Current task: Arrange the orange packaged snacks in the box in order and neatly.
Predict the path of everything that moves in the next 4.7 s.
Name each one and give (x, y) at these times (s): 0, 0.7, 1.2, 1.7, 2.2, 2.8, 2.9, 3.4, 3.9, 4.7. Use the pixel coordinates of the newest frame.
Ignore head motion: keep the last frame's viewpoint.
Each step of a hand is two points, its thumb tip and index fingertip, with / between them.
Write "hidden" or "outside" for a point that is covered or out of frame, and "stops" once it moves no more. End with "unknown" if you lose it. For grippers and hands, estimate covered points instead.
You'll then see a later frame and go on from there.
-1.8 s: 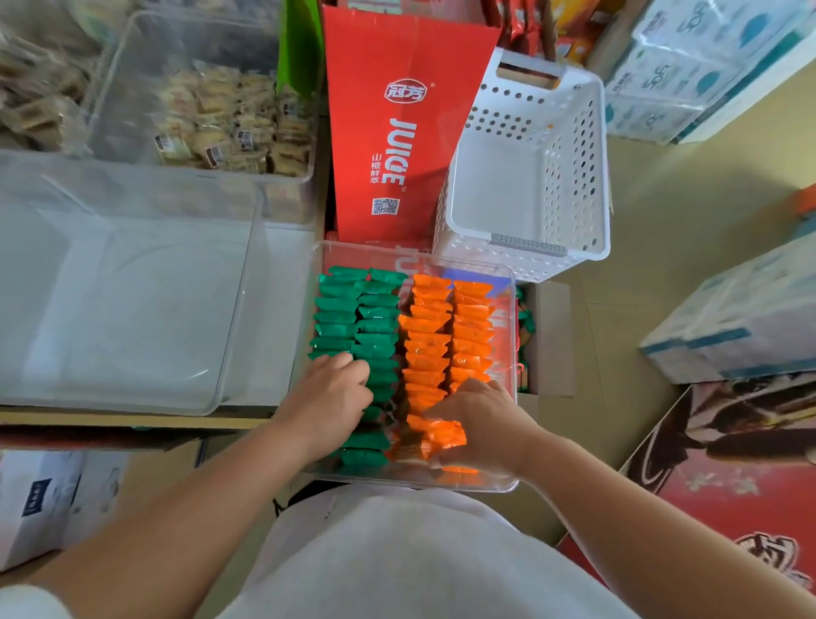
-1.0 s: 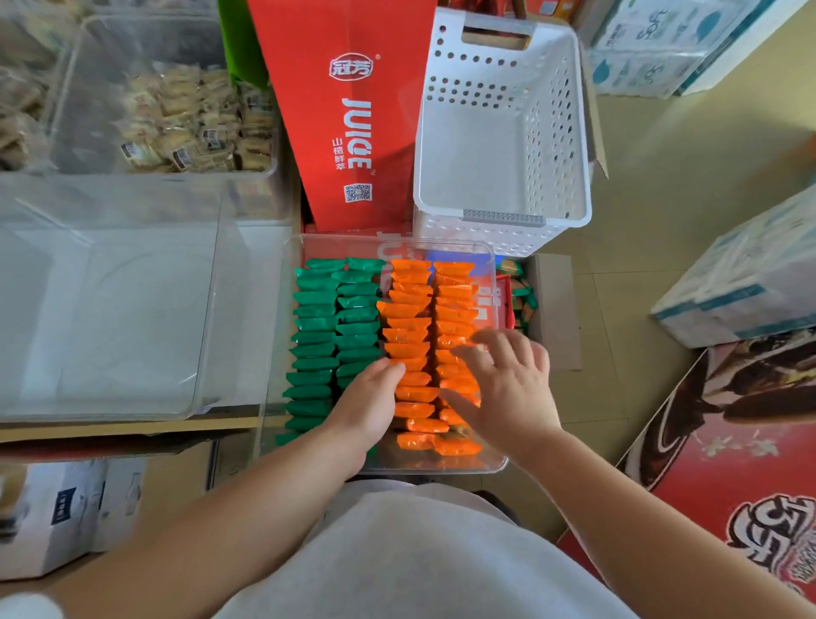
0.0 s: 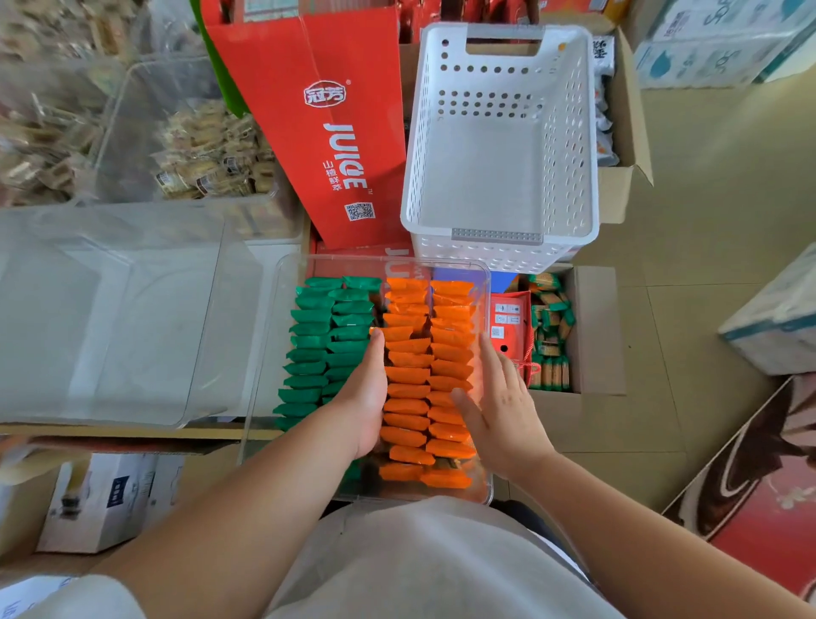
left hand: (380, 322)/(415, 352) (389, 267)/(414, 317) (390, 271)/(397, 314) (387, 338)/(422, 365) (375, 353)/(409, 382) (391, 361)/(424, 391) (393, 362)/(425, 392) (375, 355)/(402, 382) (383, 385)/(402, 395) (247, 425)/(262, 360)
right hand: (456, 383)/(480, 330) (469, 351)/(491, 304) (470, 351)/(490, 303) (471, 352)/(491, 306) (462, 378)/(497, 334) (475, 394)/(489, 353) (474, 393)/(488, 354) (473, 393)/(486, 355) (463, 395)/(498, 345) (325, 469)/(334, 390)

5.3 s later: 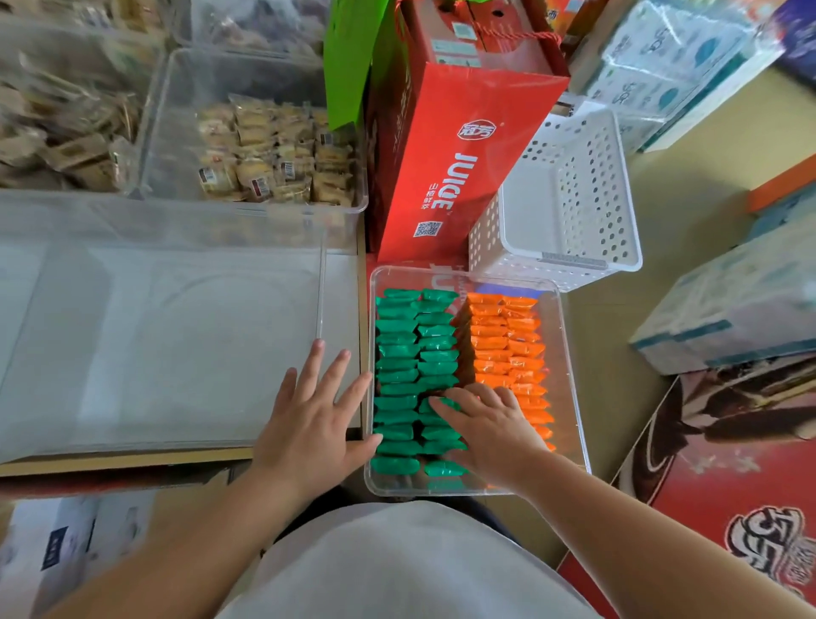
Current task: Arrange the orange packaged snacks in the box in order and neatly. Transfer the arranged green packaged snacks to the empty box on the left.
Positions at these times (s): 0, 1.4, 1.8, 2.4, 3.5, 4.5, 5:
bunch of green snack packets: (440, 438) (448, 433) (488, 415) (433, 378) (272, 381) (269, 393) (263, 387)
left hand: (380, 431)/(362, 376) (381, 429)/(358, 370) (463, 458)/(416, 350) (430, 441)/(427, 330) (289, 418)/(290, 354) (258, 356)/(266, 342) (251, 339)/(246, 363)
right hand: (440, 449)/(430, 390) (456, 474)/(440, 397) (490, 464)/(469, 365) (426, 438)/(412, 328) (315, 362)/(319, 314) (311, 363)/(319, 312) (316, 360)/(329, 318)

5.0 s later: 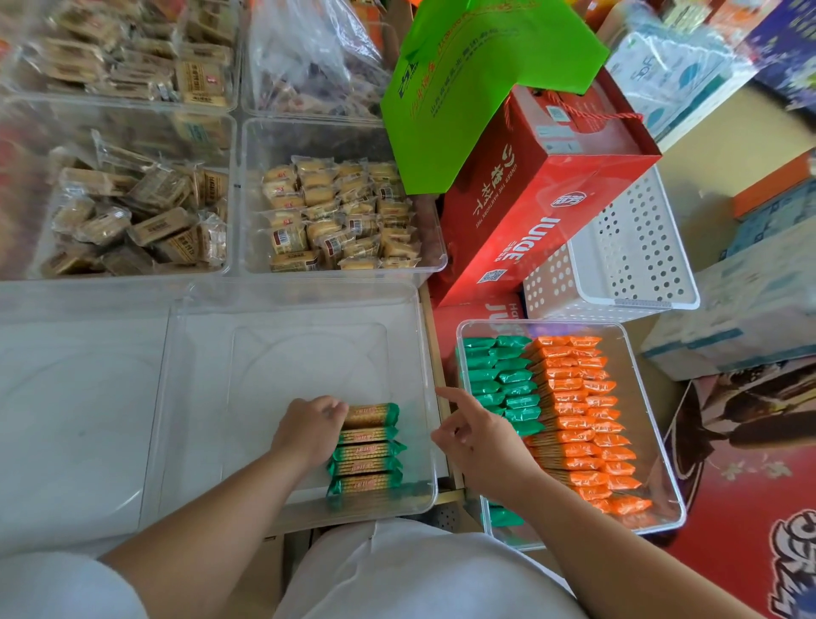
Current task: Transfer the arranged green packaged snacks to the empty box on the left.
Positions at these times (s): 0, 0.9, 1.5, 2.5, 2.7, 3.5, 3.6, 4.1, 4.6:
bunch of green snack packets: (522, 402) (522, 402) (516, 406) (563, 407) (610, 407) (404, 396) (366, 374) (364, 366) (360, 387)
left hand: (344, 400)/(338, 423) (362, 403)/(355, 406) (515, 448)/(491, 384) (536, 462)/(491, 373) (589, 482)/(542, 359) (402, 455)/(394, 365) (370, 426)/(349, 345) (368, 398)/(345, 336) (367, 386)/(330, 351)
right hand: (433, 425)/(436, 380) (520, 413)/(526, 373) (512, 446)/(514, 383) (562, 446)/(549, 364) (610, 453)/(593, 356) (420, 448)/(428, 334) (416, 401)/(436, 332) (416, 419)/(427, 361) (415, 417)/(427, 361)

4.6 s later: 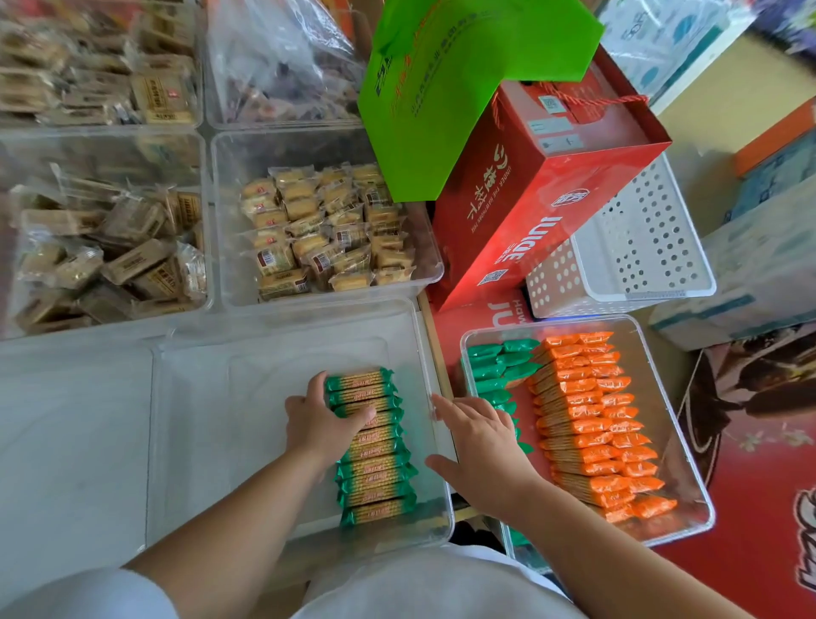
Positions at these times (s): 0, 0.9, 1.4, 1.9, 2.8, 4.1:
bunch of green snack packets: (518, 359) (518, 359) (517, 364) (513, 376) (508, 435) (357, 356)
left hand: (372, 408)/(330, 373) (374, 414)/(322, 375) (493, 432)/(442, 381) (520, 478)/(456, 404) (535, 487)/(519, 398) (346, 352)/(315, 341)
right hand: (425, 445)/(432, 382) (490, 409)/(500, 372) (518, 383)/(520, 337) (518, 394)/(519, 358) (529, 478)/(512, 408) (433, 428)/(430, 377)

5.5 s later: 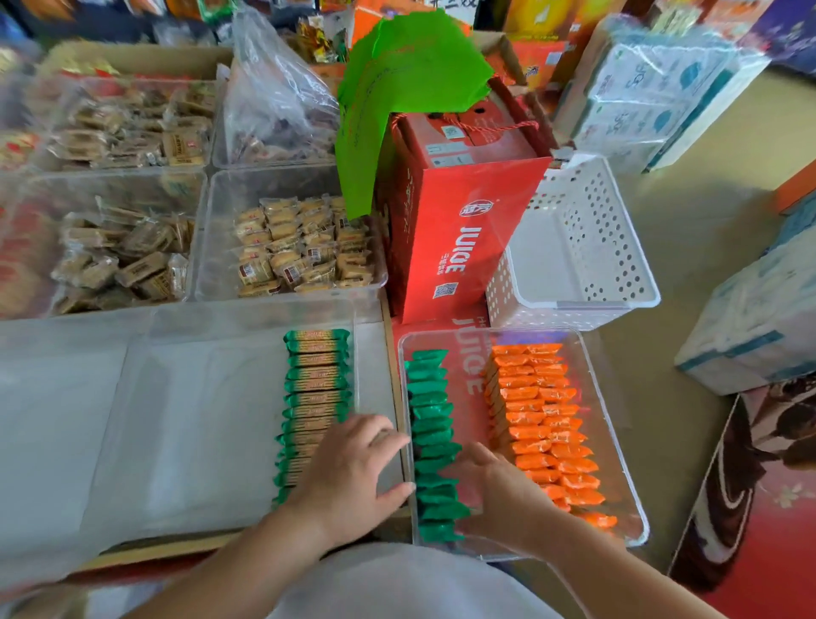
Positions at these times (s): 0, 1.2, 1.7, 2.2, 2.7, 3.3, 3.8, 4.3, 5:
bunch of green snack packets: (437, 499) (454, 504) (463, 503) (475, 503) (465, 489) (286, 433) (310, 460) (311, 469) (321, 464)
left hand: (414, 485)/(404, 444) (425, 502)/(407, 451) (425, 503)/(407, 452) (432, 507)/(411, 453) (489, 542)/(456, 423) (301, 469)/(284, 409) (318, 474)/(315, 422) (307, 465)/(309, 436) (330, 446)/(314, 405)
right hand: (449, 524)/(435, 464) (460, 534)/(434, 468) (481, 527)/(461, 471) (490, 529)/(468, 461) (477, 535)/(456, 443) (355, 448)/(365, 418) (365, 460)/(360, 430) (363, 459)/(361, 432) (444, 471)/(443, 410)

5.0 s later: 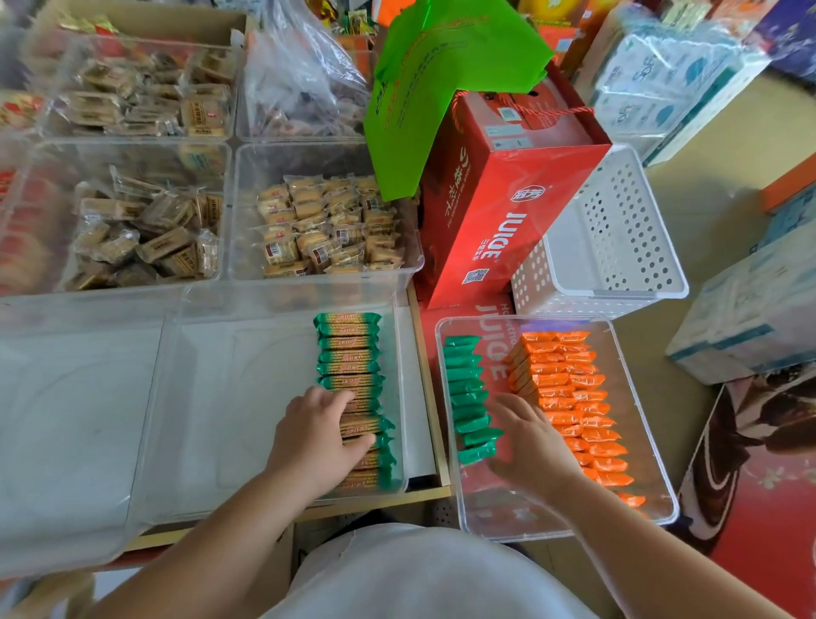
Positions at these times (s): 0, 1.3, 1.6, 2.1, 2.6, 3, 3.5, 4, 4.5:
bunch of green snack packets: (367, 447) (352, 453) stops
bunch of green snack packets: (473, 422) (481, 444) (516, 423) (455, 413) (343, 363) (363, 380) (356, 383) stops
left hand: (375, 429)/(355, 388) (482, 470)/(451, 389) (504, 467)/(449, 385) (461, 483)/(451, 348) (347, 401)/(324, 305) (383, 409)/(358, 330) (370, 402)/(345, 350) (364, 366)/(322, 332) (372, 413)/(327, 366)
right hand: (485, 454)/(481, 395) (478, 486)/(468, 408) (514, 469)/(504, 389) (447, 467)/(445, 371) (410, 406)/(428, 374) (402, 417)/(451, 358) stops

